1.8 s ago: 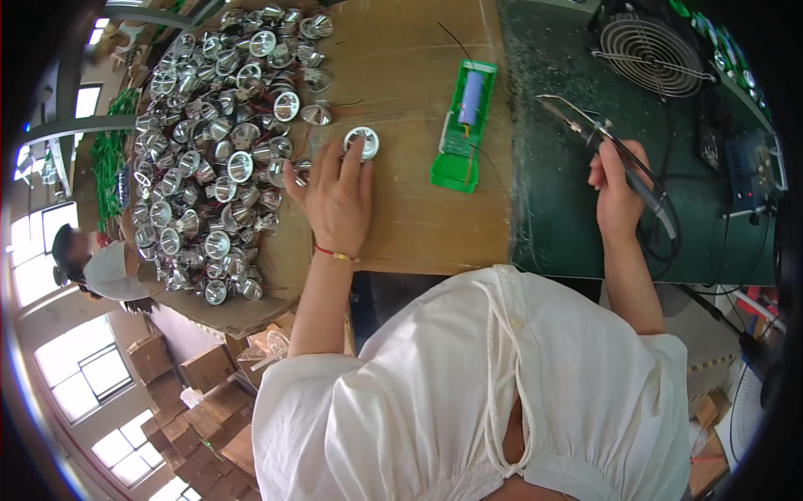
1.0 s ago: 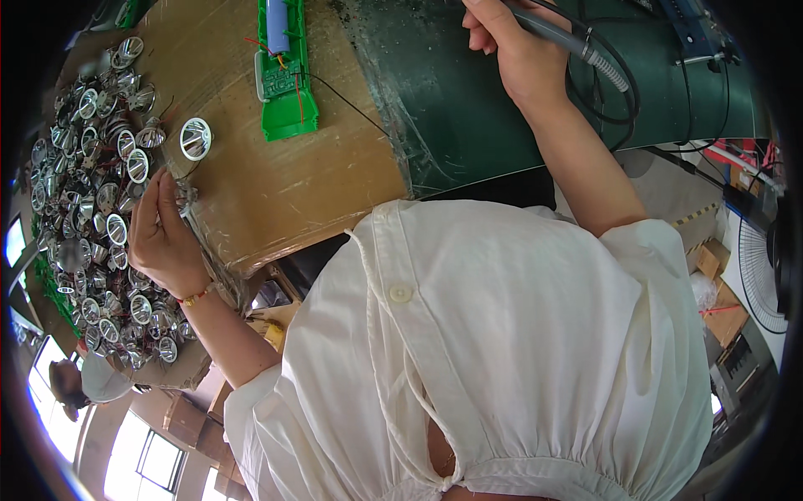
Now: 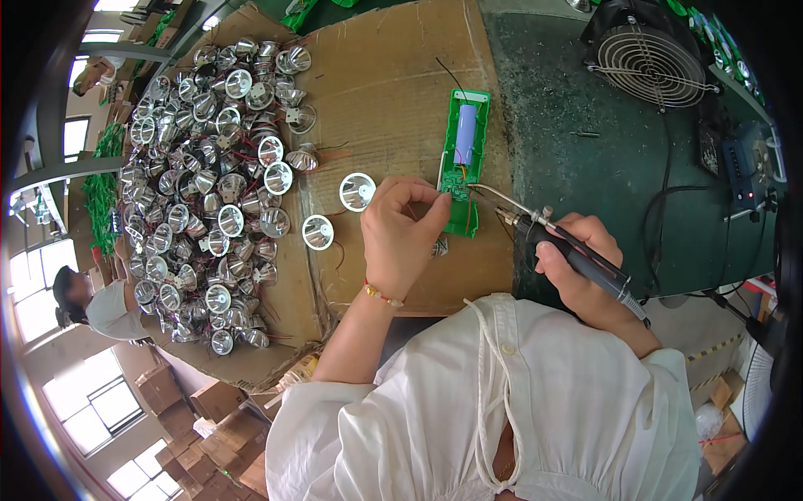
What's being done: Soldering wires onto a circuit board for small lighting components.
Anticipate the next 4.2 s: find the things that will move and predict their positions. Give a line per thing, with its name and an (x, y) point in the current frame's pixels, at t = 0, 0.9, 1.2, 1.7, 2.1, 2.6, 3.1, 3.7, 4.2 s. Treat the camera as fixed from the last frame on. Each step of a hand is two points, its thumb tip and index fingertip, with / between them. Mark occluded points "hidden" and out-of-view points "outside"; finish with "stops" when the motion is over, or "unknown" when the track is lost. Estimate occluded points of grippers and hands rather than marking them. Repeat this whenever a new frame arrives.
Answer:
soldering iron with solder feeder: (571, 253) (572, 249) (578, 252) (570, 254) (573, 250) (595, 241) (608, 216) (609, 209) (618, 200)
green housing with battery and circuit board: (463, 163) (463, 163) (463, 163) (463, 163) (463, 163) (466, 160) (515, 7) outside outside
green housing with battery and circuit board: hidden hidden hidden hidden hidden hidden outside outside (465, 190)
silver reflector cup with wires: (439, 245) (441, 247) (438, 245) hidden hidden hidden (486, 53) outside outside
left hand: (444, 196)/(435, 198) (446, 196)/(432, 202) (438, 221)/(413, 206) (454, 215)/(448, 213) (456, 215)/(450, 213) (457, 211)/(448, 207) (488, 18)/(479, 21) (469, 8)/outside (387, 203)/(356, 190)
right hand: (539, 248)/(552, 234) (546, 236)/(555, 229) (555, 245)/(562, 233) (540, 245)/(552, 235) (547, 243)/(558, 233) (577, 228)/(583, 219) (590, 204)/(597, 201) (588, 198)/(594, 197) (602, 183)/(604, 180)

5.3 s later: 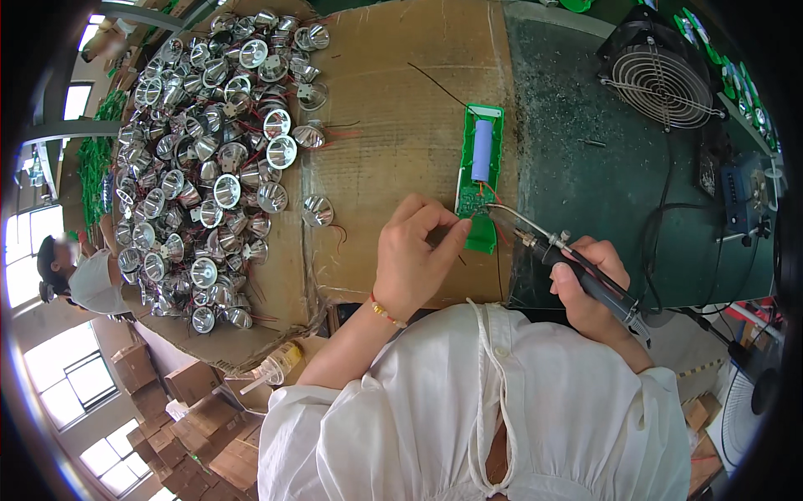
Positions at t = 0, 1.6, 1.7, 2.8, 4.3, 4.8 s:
right hand: (553, 267)/(568, 256) (567, 265)/(578, 253) (566, 264)/(578, 252) (556, 265)/(569, 259) (557, 257)/(568, 250) (553, 249)/(564, 245)

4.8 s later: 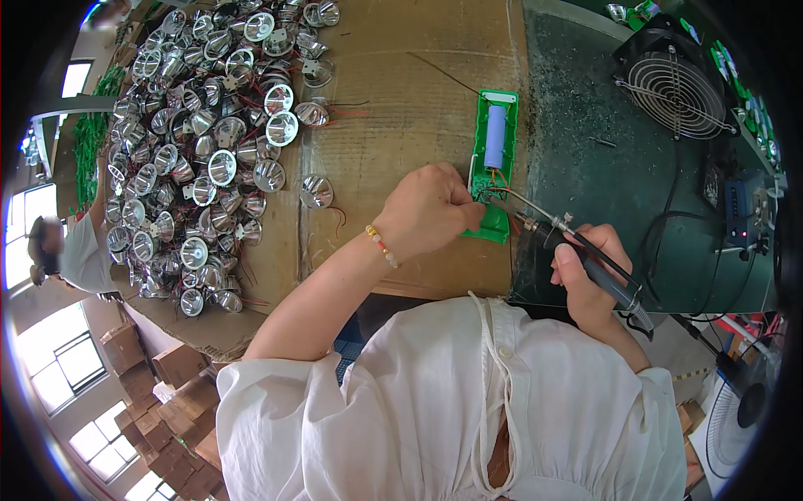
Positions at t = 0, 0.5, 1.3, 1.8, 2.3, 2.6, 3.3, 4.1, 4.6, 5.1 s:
soldering iron with solder feeder: (585, 261) (589, 265) (629, 224) (609, 235) (614, 216) (623, 221) (618, 220) (564, 221) (549, 204) (565, 205)
green housing with battery and circuit board: (492, 164) (492, 164) (556, 85) outside stops
green housing with battery and circuit board: hidden hidden outside outside (464, 93) (449, 114) stops
silver reflector cup with wires: hidden hidden (528, 160) outside stops
left hand: (477, 211)/(470, 220) (478, 211)/(470, 221) (501, 135)/(485, 144) outside (444, 125)/(432, 58) (216, 78)/(171, 85) (365, 154)/(357, 119) (414, 160)/(407, 158) (433, 149)/(421, 156) (433, 147)/(419, 157)
right hand: (558, 245)/(569, 241) (571, 258)/(580, 247) (612, 209)/(618, 209) (587, 215)/(599, 216) (599, 202)/(606, 204) (604, 197)/(610, 198) (610, 201)/(613, 200) (535, 210)/(547, 196) (517, 187)/(529, 185) (538, 189)/(548, 187)

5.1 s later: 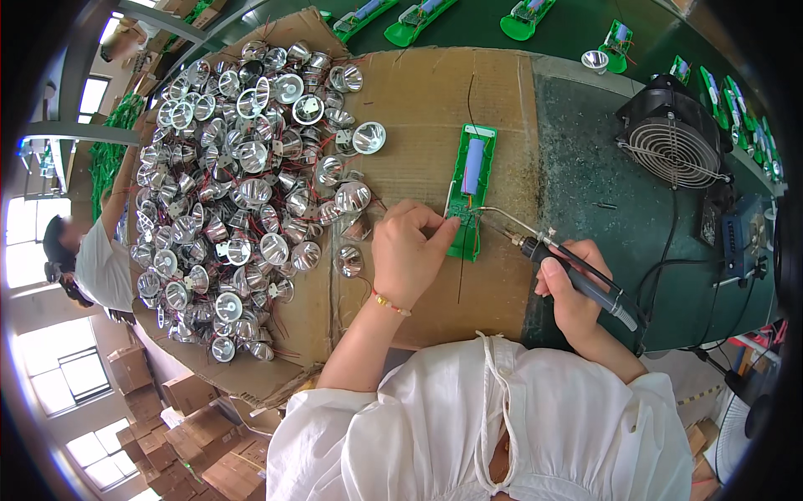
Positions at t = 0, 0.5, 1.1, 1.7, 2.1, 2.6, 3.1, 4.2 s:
soldering iron with solder feeder: (567, 272) (568, 281) (564, 271) (598, 276) (608, 266) (595, 273) (603, 258) (605, 289)
green housing with battery and circuit board: (469, 192) (469, 192) (469, 192) (472, 189) (503, 86) (527, 10) stops
green housing with battery and circuit board: (527, 18) (527, 18) (527, 18) (527, 18) (527, 18) (563, 11) (497, 173) (476, 199)
silver reflector cup with wires: hidden hidden hidden hidden (473, 151) (506, 28) stops
silver reflector cup with wires: (350, 261) (350, 261) (350, 261) (350, 261) (350, 261) (350, 261) (350, 261) (407, 217)
left hand: (452, 219)/(439, 228) (446, 234)/(441, 227) (456, 229)/(450, 227) (449, 226)/(443, 223) (454, 113)/(448, 118) (551, 37)/(553, 15) (476, 229)/(477, 180) (407, 235)/(419, 215)
right hand: (545, 260)/(553, 255) (543, 268)/(552, 261) (536, 259)/(544, 258) (577, 262)/(582, 259) (587, 251)/(593, 249) (570, 254)/(580, 251) (586, 243)/(590, 241) (584, 270)/(590, 265)

